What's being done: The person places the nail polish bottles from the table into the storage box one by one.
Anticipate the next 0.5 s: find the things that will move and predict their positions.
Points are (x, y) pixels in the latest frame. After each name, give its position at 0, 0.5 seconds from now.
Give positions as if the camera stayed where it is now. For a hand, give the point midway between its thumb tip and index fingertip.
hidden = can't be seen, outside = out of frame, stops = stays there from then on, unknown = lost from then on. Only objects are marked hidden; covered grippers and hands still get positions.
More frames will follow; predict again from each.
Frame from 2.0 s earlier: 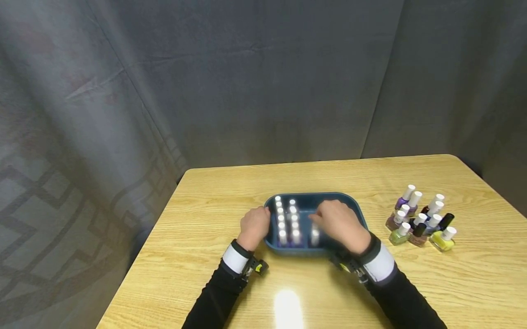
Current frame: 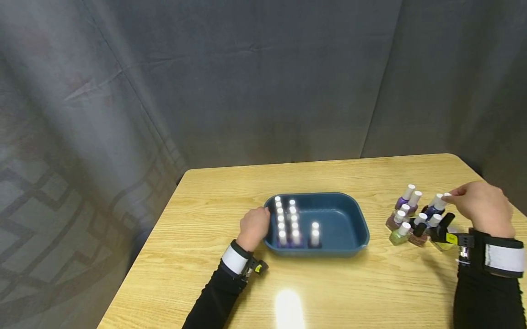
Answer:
navy nail polish bottle with white cap: (433, 208) (432, 194)
right hand: (461, 203) (460, 185)

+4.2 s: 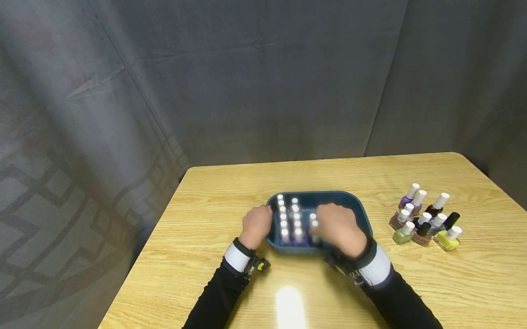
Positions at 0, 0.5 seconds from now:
right hand: (320, 235) (328, 226)

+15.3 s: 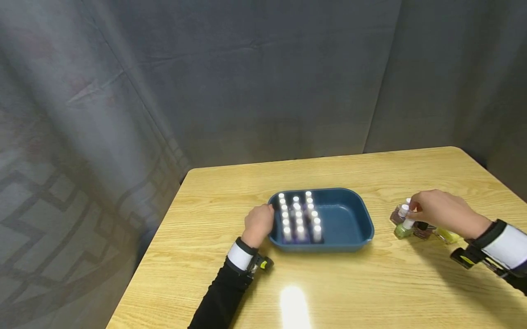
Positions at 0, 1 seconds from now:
green nail polish bottle with white cap: (404, 228) (379, 209)
right hand: (416, 217) (389, 206)

